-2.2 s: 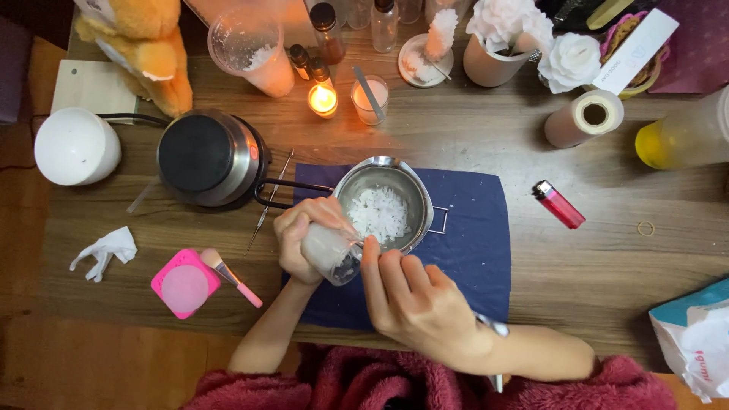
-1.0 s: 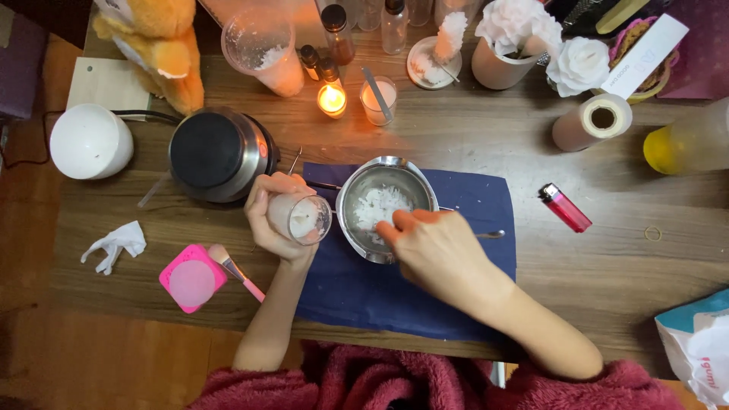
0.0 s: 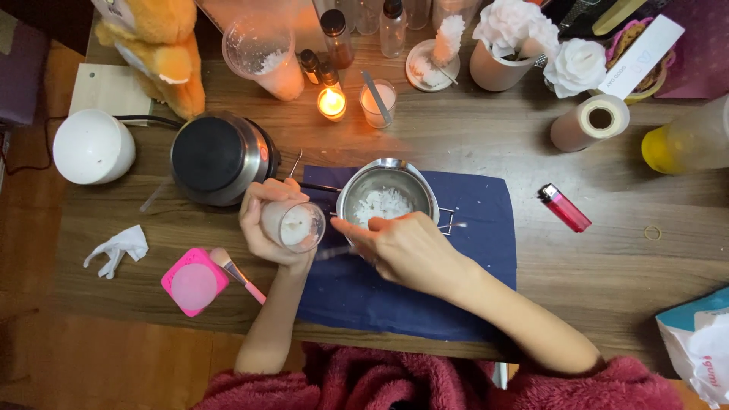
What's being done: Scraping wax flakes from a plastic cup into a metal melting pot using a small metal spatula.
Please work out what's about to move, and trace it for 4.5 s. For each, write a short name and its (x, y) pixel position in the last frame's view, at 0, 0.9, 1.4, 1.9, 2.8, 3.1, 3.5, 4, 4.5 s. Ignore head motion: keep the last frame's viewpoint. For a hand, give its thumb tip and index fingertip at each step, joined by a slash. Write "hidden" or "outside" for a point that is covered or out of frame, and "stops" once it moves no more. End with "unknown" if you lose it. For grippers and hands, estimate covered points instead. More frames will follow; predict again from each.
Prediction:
small clear cup of white wax: (294, 225) (291, 223) (291, 222) (299, 231) (328, 239) (329, 241) (332, 246) (333, 247) (341, 249)
long thin metal spatula with spoon end: (392, 239) (398, 242) (404, 246) (460, 225) (439, 264) (444, 270) (444, 274) (444, 273) (444, 280)
left hand: (256, 199)/(285, 203) (253, 199)/(283, 205) (252, 197)/(281, 204) (262, 197)/(295, 206) (296, 208)/(332, 215) (299, 209)/(336, 219) (301, 211)/(336, 221) (303, 211)/(338, 222) (307, 214)/(344, 227)
right hand: (358, 244)/(342, 223) (384, 250)/(348, 220) (392, 260)/(368, 232) (432, 242)/(423, 229) (430, 255)/(386, 236) (429, 259)/(386, 237) (426, 262)/(387, 240) (432, 261)/(390, 240) (418, 263)/(391, 242)

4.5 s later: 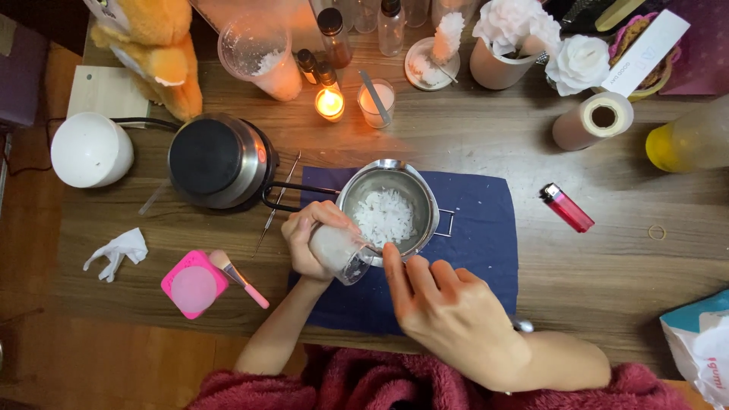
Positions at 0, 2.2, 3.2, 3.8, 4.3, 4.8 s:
small clear cup of white wax: (341, 253) (313, 235) (342, 222) (341, 215) (370, 227) (382, 227)
long thin metal spatula with spoon end: (444, 285) (389, 253) (426, 206) (443, 207) (506, 204) (474, 206)
left hand: (306, 218)/(343, 230) (291, 210)/(302, 214) (295, 207)/(334, 206) (292, 210)/(322, 209) (354, 209)/(362, 207) (375, 209)/(384, 210)
right hand: (418, 267)/(390, 246) (480, 370)/(556, 367) (386, 206)/(409, 216) (401, 205)/(420, 215) (468, 203)/(479, 210) (437, 206)/(448, 216)

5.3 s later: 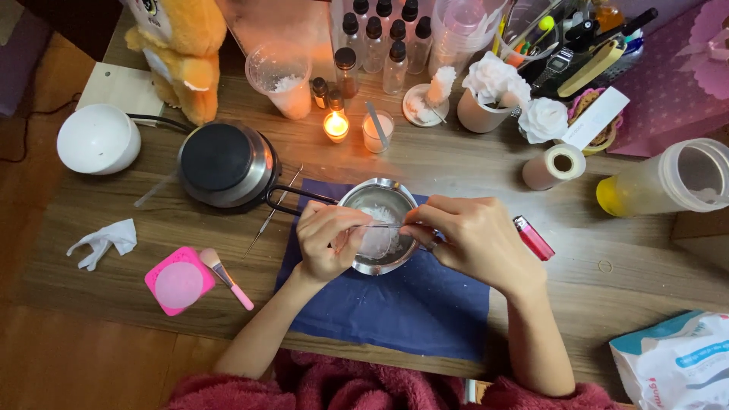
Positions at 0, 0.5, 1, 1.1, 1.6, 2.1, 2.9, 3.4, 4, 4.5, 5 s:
small clear cup of white wax: (371, 239) (370, 245) (364, 232) (359, 230) (362, 228) (350, 213) (333, 238) (339, 247) (345, 249) (355, 248) (368, 252)
long thin metal spatula with spoon end: (435, 224) (436, 219) (401, 225) (402, 237) (407, 237) (404, 242) (434, 260) (435, 273) (453, 278) (474, 271) (482, 277)
left hand: (366, 223)/(374, 219) (362, 229)/(371, 230) (318, 219)/(330, 208) (306, 215)/(323, 206) (313, 193)/(340, 210) (336, 235)/(344, 180) (311, 231)/(340, 216) (325, 250)/(350, 226) (359, 294)/(350, 228) (379, 290)/(362, 224) (400, 263)/(377, 228)
right hand: (405, 226)/(419, 234) (411, 222)/(427, 231) (362, 266)/(368, 216) (357, 264)/(358, 211) (368, 258)/(372, 211) (371, 253)/(368, 202) (431, 255)/(399, 241) (430, 265)/(396, 251) (441, 278)/(407, 268) (449, 268)/(434, 259) (447, 264)/(442, 270)

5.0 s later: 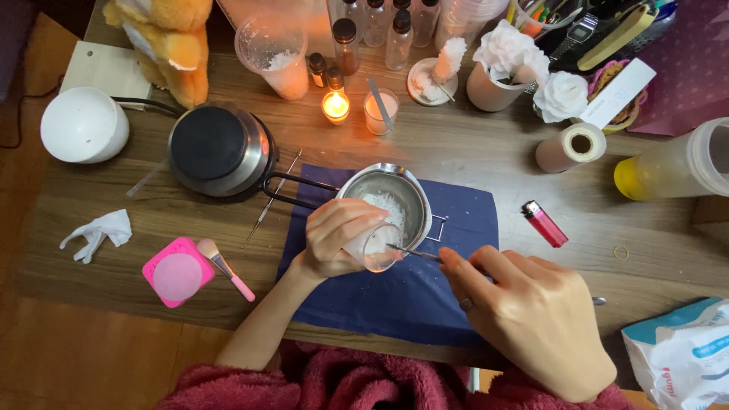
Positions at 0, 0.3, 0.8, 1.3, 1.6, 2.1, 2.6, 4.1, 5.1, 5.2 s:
small clear cup of white wax: (371, 244) (371, 241) (372, 234) (374, 229) (376, 247) (370, 253) (351, 231) (370, 232) stops
long thin metal spatula with spoon end: (494, 272) (487, 270) (473, 272) (460, 275) (466, 273) (456, 262) (434, 240) (477, 225) (464, 275) (460, 276)
left hand: (405, 254)/(381, 219) (402, 247)/(378, 217) (398, 233)/(378, 211) (404, 239)/(385, 210) (401, 252)/(385, 222) (399, 249)/(377, 228) (370, 241)/(352, 205) (398, 242)/(393, 212) (392, 238)/(382, 208) (390, 237)/(384, 207)
right hand: (457, 258)/(451, 264) (442, 254)/(444, 258) (435, 255)/(434, 255) (422, 250)/(428, 270) (440, 261)/(432, 278) (435, 273)/(430, 267) (415, 244)/(412, 250) (449, 208)/(461, 237) (437, 265)/(421, 249) (434, 259)/(424, 251)

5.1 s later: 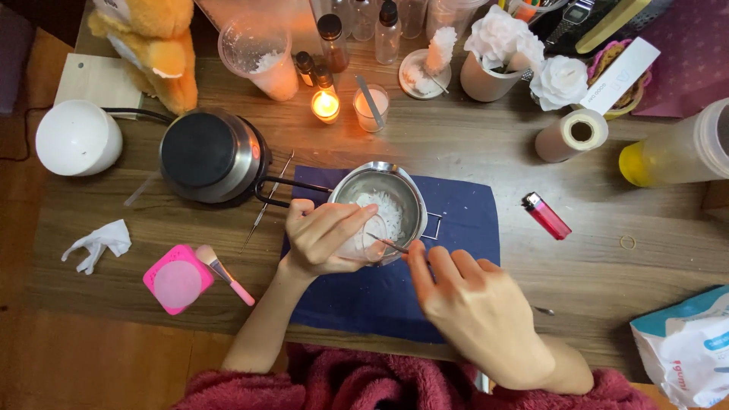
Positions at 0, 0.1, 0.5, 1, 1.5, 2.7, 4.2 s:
small clear cup of white wax: (361, 237) (359, 236) (360, 241) (364, 249) (354, 257) (356, 256) (360, 240)
long thin metal spatula with spoon end: (460, 273) (456, 274) (453, 280) (448, 283) (443, 261) (449, 243) (493, 220)
left hand: (386, 239)/(374, 208) (383, 238)/(376, 207) (389, 247)/(376, 215) (388, 256)/(378, 224) (390, 260)/(362, 229) (389, 283)/(381, 236) (396, 255)/(368, 213)
right hand: (433, 265)/(416, 248) (429, 258)/(419, 250) (416, 252)/(425, 291) (400, 258)/(417, 292) (407, 260)/(413, 267) (418, 248)/(437, 265) (447, 214)/(463, 229)

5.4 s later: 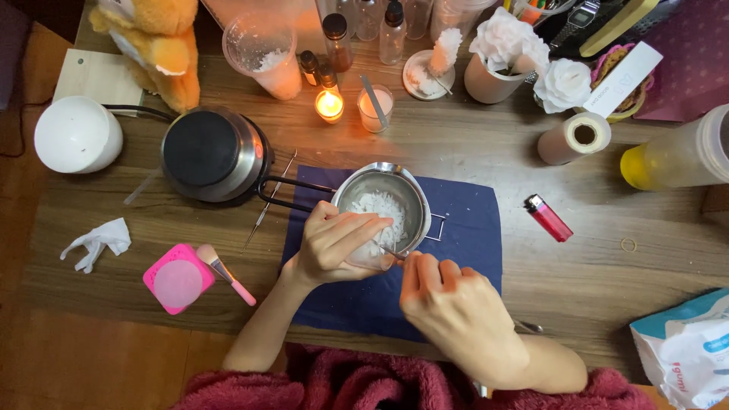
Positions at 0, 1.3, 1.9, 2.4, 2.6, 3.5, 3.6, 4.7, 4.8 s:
long thin metal spatula with spoon end: (459, 288) (452, 243) (481, 239) (486, 221) (488, 218) (469, 285) (473, 292) (473, 282) (472, 285)
left hand: (398, 257)/(388, 223) (398, 260)/(390, 229) (390, 274)/(381, 221) (398, 266)/(396, 222) (396, 265)/(390, 223) (377, 296)/(365, 228) (379, 298)/(370, 231) (388, 253)/(362, 217) (391, 254)/(368, 219)
right hand: (434, 269)/(428, 295) (421, 251)/(433, 260) (428, 243)/(462, 259) (447, 218)/(455, 234) (449, 211)/(460, 229) (429, 275)/(420, 262) (432, 282)/(422, 266) (436, 272)/(420, 253) (424, 267)/(422, 258)

